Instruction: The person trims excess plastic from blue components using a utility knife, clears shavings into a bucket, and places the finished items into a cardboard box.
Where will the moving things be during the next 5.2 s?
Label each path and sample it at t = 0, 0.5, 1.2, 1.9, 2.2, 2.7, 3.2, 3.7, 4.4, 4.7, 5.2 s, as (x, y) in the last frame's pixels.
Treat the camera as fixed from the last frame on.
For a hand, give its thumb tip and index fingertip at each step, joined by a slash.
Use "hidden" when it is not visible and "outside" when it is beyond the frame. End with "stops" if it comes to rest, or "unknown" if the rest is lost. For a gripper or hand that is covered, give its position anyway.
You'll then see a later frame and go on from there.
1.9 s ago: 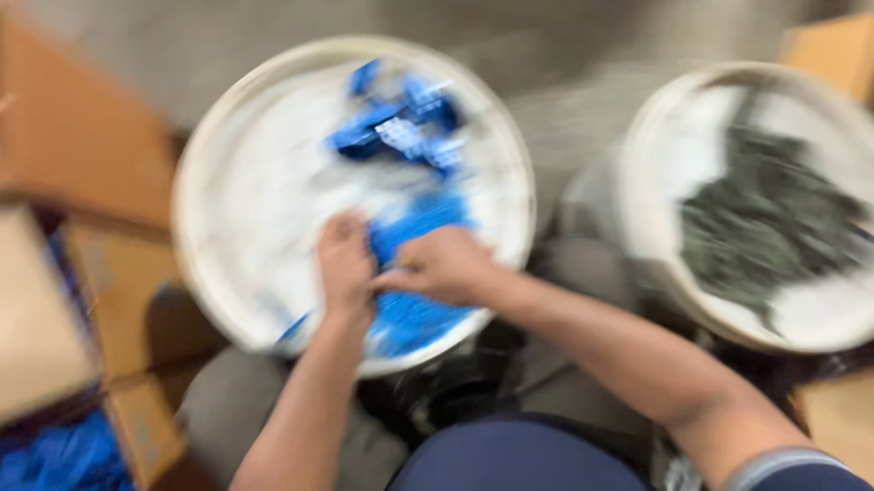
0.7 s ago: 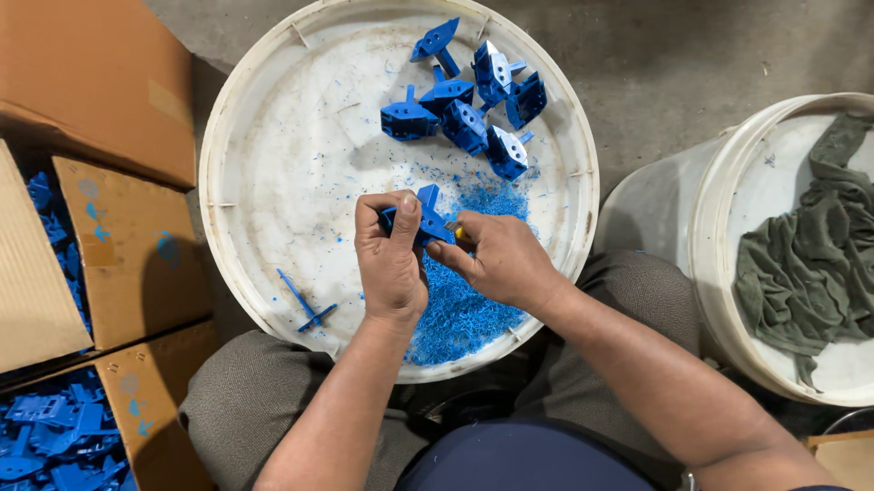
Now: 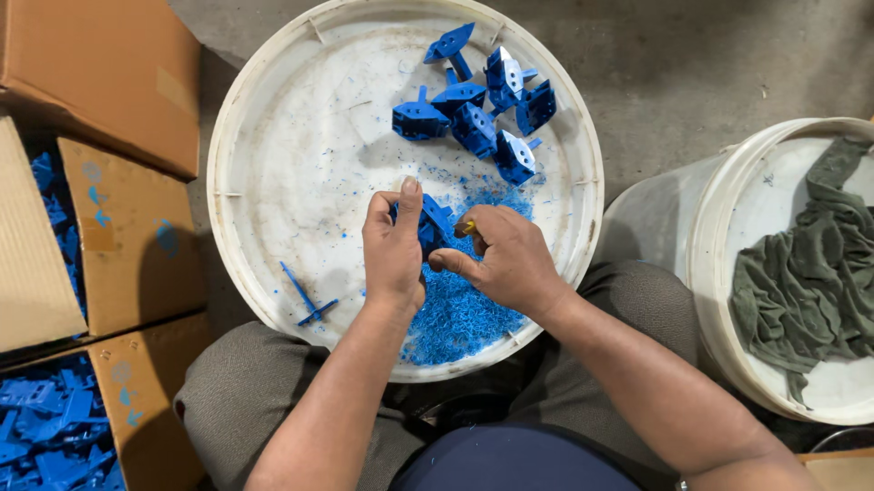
blue plastic component: (429, 225) (431, 225) (432, 223) (438, 227) (440, 229) (440, 233) (424, 219) (426, 232) (430, 253) (432, 256) (435, 258)
yellow utility knife: (472, 229) (474, 231) (479, 239) (505, 231) (507, 233) (498, 240) (469, 235) (466, 237) (461, 242) (465, 245) (465, 251)
left hand: (411, 185)/(409, 209) (419, 189)/(412, 209) (434, 190)/(417, 214) (452, 197)/(427, 218) (458, 199)/(435, 215) (446, 201)/(432, 209) (434, 194)/(425, 201) (432, 194)/(432, 204) (435, 205)/(430, 206) (436, 211)/(432, 210) (439, 215)/(432, 215)
right hand: (432, 264)/(472, 242) (436, 259)/(476, 242) (439, 263)/(475, 244) (437, 279)/(482, 249) (440, 282)/(490, 257) (435, 286)/(478, 253) (442, 257)/(453, 231) (402, 233)/(393, 222) (424, 300)/(459, 248) (426, 302)/(467, 252) (426, 302)/(466, 257)

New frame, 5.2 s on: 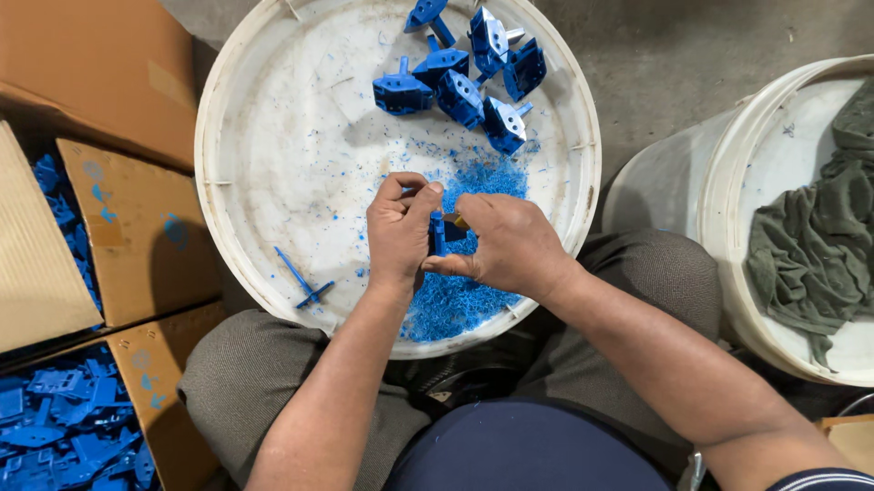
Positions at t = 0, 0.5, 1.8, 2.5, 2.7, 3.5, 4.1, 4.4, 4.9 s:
blue plastic component: (436, 230) (434, 228) (434, 227) (438, 212) (438, 212) (442, 218) (443, 217) (443, 206) (441, 194)
yellow utility knife: (463, 221) (465, 239) (479, 239) (476, 198) (477, 196) (476, 209) (470, 220) (474, 223) (480, 209)
left hand: (436, 187)/(430, 187) (433, 182)/(427, 186) (425, 178)/(417, 182) (415, 175)/(425, 194) (415, 176)/(425, 193) (423, 173)/(432, 205) (426, 173)/(435, 207) (422, 171)/(428, 197) (433, 206)/(429, 199)
right hand: (427, 274)/(465, 226) (425, 267)/(468, 244) (422, 263)/(471, 251) (432, 247)/(472, 199) (434, 249)/(478, 203) (432, 268)/(475, 210) (429, 267)/(476, 228) (442, 235)/(479, 241) (438, 232)/(486, 225)

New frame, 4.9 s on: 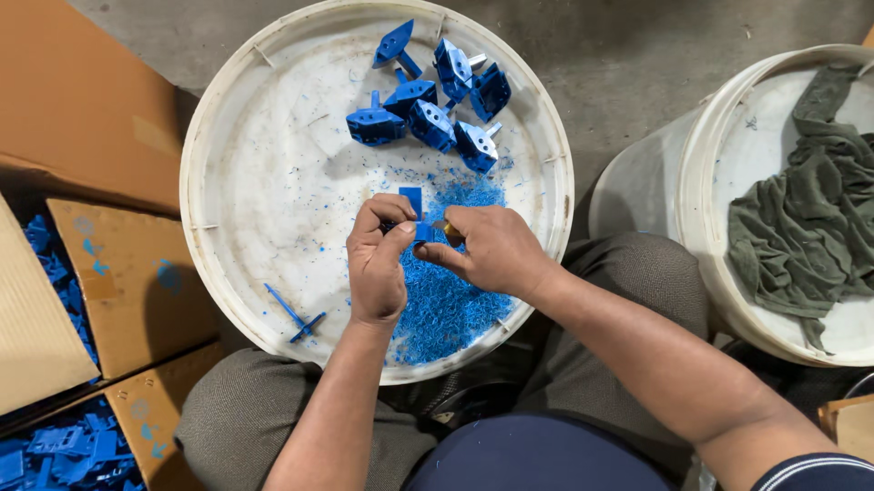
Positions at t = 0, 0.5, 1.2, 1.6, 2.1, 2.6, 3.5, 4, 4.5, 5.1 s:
blue plastic component: (415, 220) (416, 221) (399, 239) (402, 245) (404, 245) (408, 246) stops
yellow utility knife: (455, 230) (456, 228) (447, 247) (447, 247) (447, 246) (461, 236) (449, 228) (445, 238) (442, 250) (445, 249)
left hand: (408, 232)/(403, 226) (409, 233)/(403, 228) (381, 201)/(386, 219) (380, 201)/(386, 233) (385, 200)/(388, 235) (391, 200)/(392, 234) (403, 201)/(408, 224) (410, 203)/(412, 226) (404, 202)/(407, 229) (402, 200)/(407, 229)
right hand: (415, 256)/(462, 244) (415, 254)/(455, 235) (423, 255)/(439, 254) (423, 253)/(424, 245) (420, 256)/(423, 250) (420, 261)/(422, 246) (417, 279)/(444, 229) (416, 299)/(449, 244) (411, 293)/(451, 255) (408, 290)/(457, 259)

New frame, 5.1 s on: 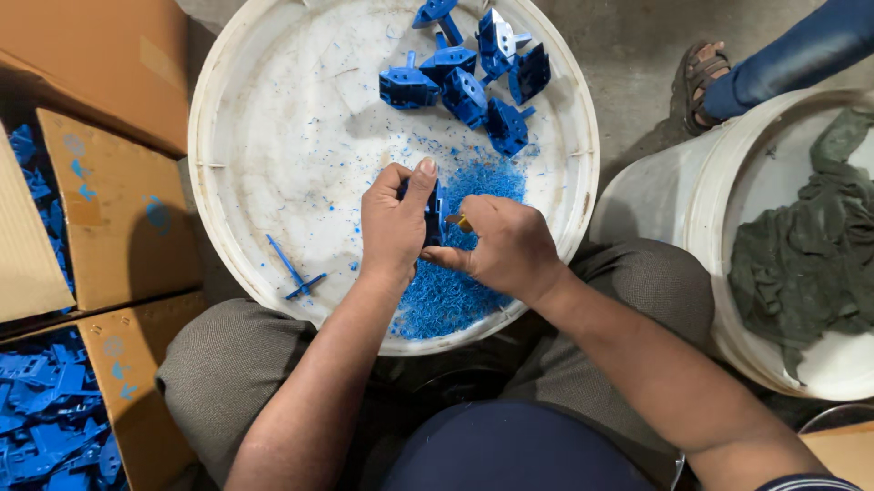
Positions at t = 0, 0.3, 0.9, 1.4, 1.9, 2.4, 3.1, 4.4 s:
blue plastic component: (432, 215) (434, 214) (435, 217) (426, 202) (428, 197) (429, 207) stops
left hand: (429, 163)/(427, 196) (432, 164)/(430, 197) (430, 166)/(432, 197) (389, 155)/(404, 182) (390, 159)/(405, 180) (413, 157)/(413, 182) (427, 159)/(420, 184) (402, 153)/(416, 183)
right hand: (422, 260)/(476, 236) (423, 262)/(477, 240) (424, 266)/(473, 238) (432, 245)/(471, 235) (434, 229)/(475, 240) (428, 247)/(465, 212) (425, 248)/(469, 228) (431, 246)/(477, 244)

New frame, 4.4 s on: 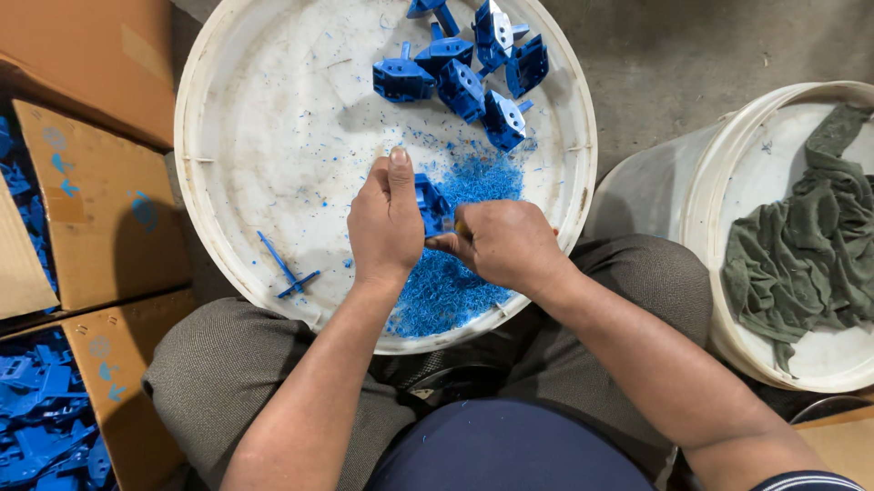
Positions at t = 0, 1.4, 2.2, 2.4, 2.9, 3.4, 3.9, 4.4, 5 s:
blue plastic component: (429, 206) (481, 181) (422, 202) (419, 199) (404, 203) (411, 207) (413, 210) (450, 188) (424, 188)
yellow utility knife: (462, 230) (518, 200) (490, 222) (501, 238) (456, 231) (440, 250) (467, 242) (479, 225) (472, 213)
left hand: (396, 153)/(412, 183) (472, 188)/(438, 172) (405, 167)/(400, 178) (401, 166)/(396, 179) (383, 172)/(380, 180) (389, 178)/(388, 185) (394, 177)/(389, 189) (439, 156)/(433, 147) (402, 157)/(408, 163)
right hand: (427, 247)/(473, 244) (493, 191)/(493, 188) (487, 226)/(466, 207) (499, 238)/(467, 188) (467, 248)/(444, 215) (446, 263)/(424, 241) (475, 262)/(454, 228) (482, 241)/(471, 213) (485, 228)/(465, 200)

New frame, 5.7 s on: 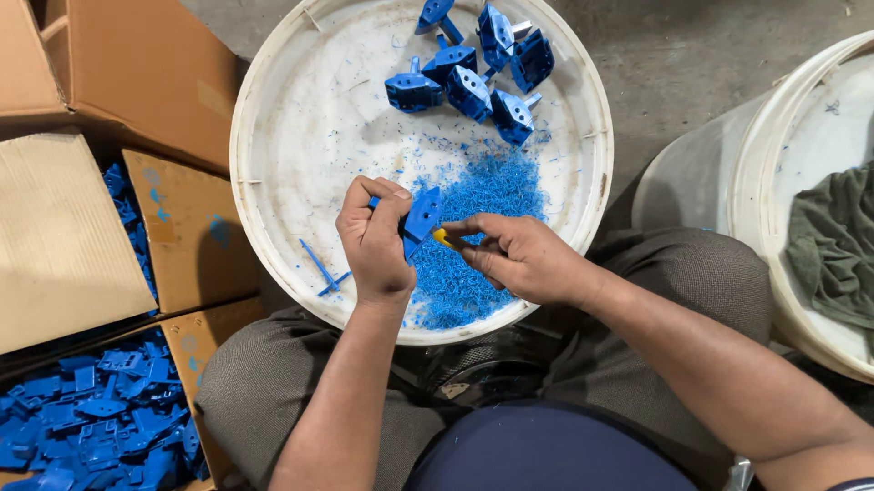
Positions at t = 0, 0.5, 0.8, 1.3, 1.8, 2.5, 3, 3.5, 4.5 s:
blue plastic component: (419, 217) (420, 214) (419, 212) (419, 212) (488, 199) (437, 228) (441, 235) (442, 230) (444, 228)
yellow utility knife: (453, 241) (464, 240) (463, 237) (497, 218) (532, 209) (483, 242) (473, 247) (474, 244) (475, 236)
left hand: (400, 200)/(396, 205) (398, 197)/(397, 204) (396, 193)/(397, 204) (401, 193)/(399, 209) (516, 245)/(472, 172) (475, 267)/(453, 212) (477, 274)/(460, 221) (482, 267)/(461, 218) (497, 245)/(456, 206)
right hand: (465, 258)/(444, 231) (469, 258)/(443, 228) (469, 253)/(447, 225) (491, 235)/(498, 215) (514, 191)/(508, 198) (492, 250)/(485, 234) (483, 256)/(484, 235) (485, 256)/(482, 231) (494, 249)/(484, 227)

